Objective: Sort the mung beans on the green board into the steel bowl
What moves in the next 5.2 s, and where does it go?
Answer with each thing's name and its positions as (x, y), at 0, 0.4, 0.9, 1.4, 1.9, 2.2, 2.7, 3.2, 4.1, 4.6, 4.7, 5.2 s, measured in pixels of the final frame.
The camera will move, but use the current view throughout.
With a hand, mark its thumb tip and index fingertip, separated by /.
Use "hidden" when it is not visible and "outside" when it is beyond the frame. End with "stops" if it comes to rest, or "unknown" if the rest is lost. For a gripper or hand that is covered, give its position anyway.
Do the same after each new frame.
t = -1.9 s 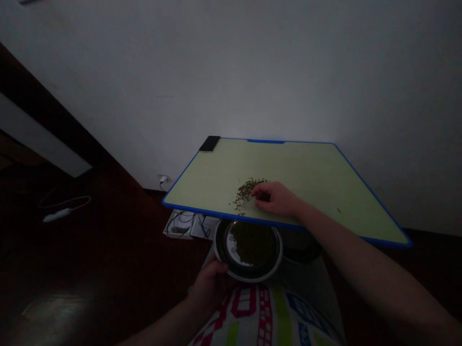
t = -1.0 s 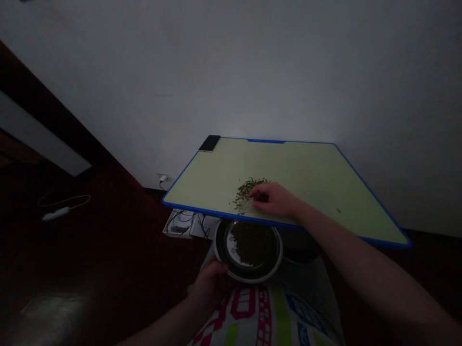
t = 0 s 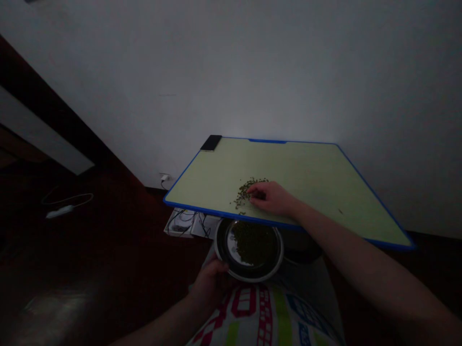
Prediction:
clear plastic scraper: (245, 201) (245, 202) (244, 201) (244, 202) (239, 199) (237, 197) (231, 199) (238, 205) (254, 187) (263, 184) (269, 180) (294, 177)
left hand: (230, 268)/(232, 248) (230, 268)/(232, 248) (230, 269)/(232, 248) (231, 268)/(232, 247) (230, 269)/(232, 249) (230, 268)/(231, 250) (230, 268)/(232, 249) (231, 267)/(232, 247) (231, 269)/(234, 249) (231, 267)/(233, 239) stops
right hand: (253, 201)/(247, 197) (254, 203)/(249, 199) (250, 201)/(245, 196) (251, 202)/(246, 199) (247, 199)/(242, 195) (245, 197)/(241, 194) (237, 199)/(230, 194) (246, 204)/(238, 199) (258, 185)/(255, 181) (269, 184)/(266, 182) (275, 181)/(272, 178) (301, 178)/(300, 174)

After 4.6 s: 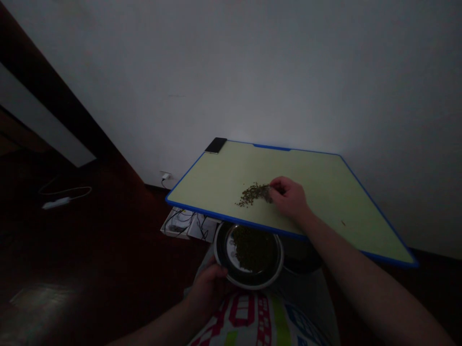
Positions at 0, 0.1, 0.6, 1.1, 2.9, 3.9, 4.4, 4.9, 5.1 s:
steel bowl of mung beans: (248, 255) (249, 255) (249, 255) (249, 254) hidden (221, 233) stops
steel bowl of white rice: (301, 256) (301, 256) (301, 256) (301, 256) (301, 256) (297, 259) (295, 260) (272, 260) (270, 263)
clear plastic scraper: (266, 190) (272, 186) (297, 185) (296, 184) (297, 183) (296, 183) (295, 184) (292, 185) (288, 185)
right hand: (272, 191)/(269, 188) (278, 188)/(275, 184) (303, 186)/(303, 182) (303, 186)/(302, 182) (305, 184)/(302, 180) (304, 183)/(301, 180) (303, 184)/(300, 179) (300, 185)/(296, 181) (295, 185)/(291, 180)

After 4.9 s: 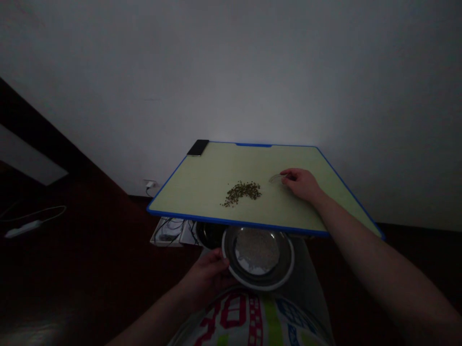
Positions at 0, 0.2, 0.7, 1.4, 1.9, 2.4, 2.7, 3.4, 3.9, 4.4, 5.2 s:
clear plastic scraper: (276, 180) (272, 180) (269, 185) (271, 191) (270, 193) stops
left hand: (232, 261)/(232, 257) (230, 268)/(230, 262) (233, 276)/(232, 267) (233, 277)/(235, 263) stops
right hand: (283, 179)/(280, 175) (279, 179)/(275, 175) (273, 182)/(267, 178) (276, 187)/(270, 183) (276, 189)/(269, 185) (273, 188)/(267, 184) stops

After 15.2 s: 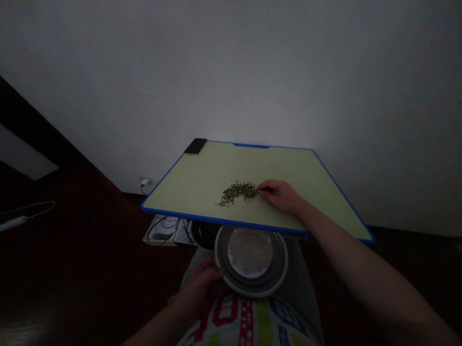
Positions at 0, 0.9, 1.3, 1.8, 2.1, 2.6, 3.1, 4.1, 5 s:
clear plastic scraper: (256, 192) (255, 193) (255, 191) (255, 191) (254, 191) (253, 192) (253, 192) (262, 192) (265, 204)
right hand: (261, 193)/(255, 191) (262, 191)/(256, 189) (262, 190)/(256, 187) (262, 191)/(255, 188) (260, 190)/(254, 188) (258, 191)/(253, 190) (259, 192)/(253, 190) (267, 191)/(261, 188) (270, 203)/(271, 200)

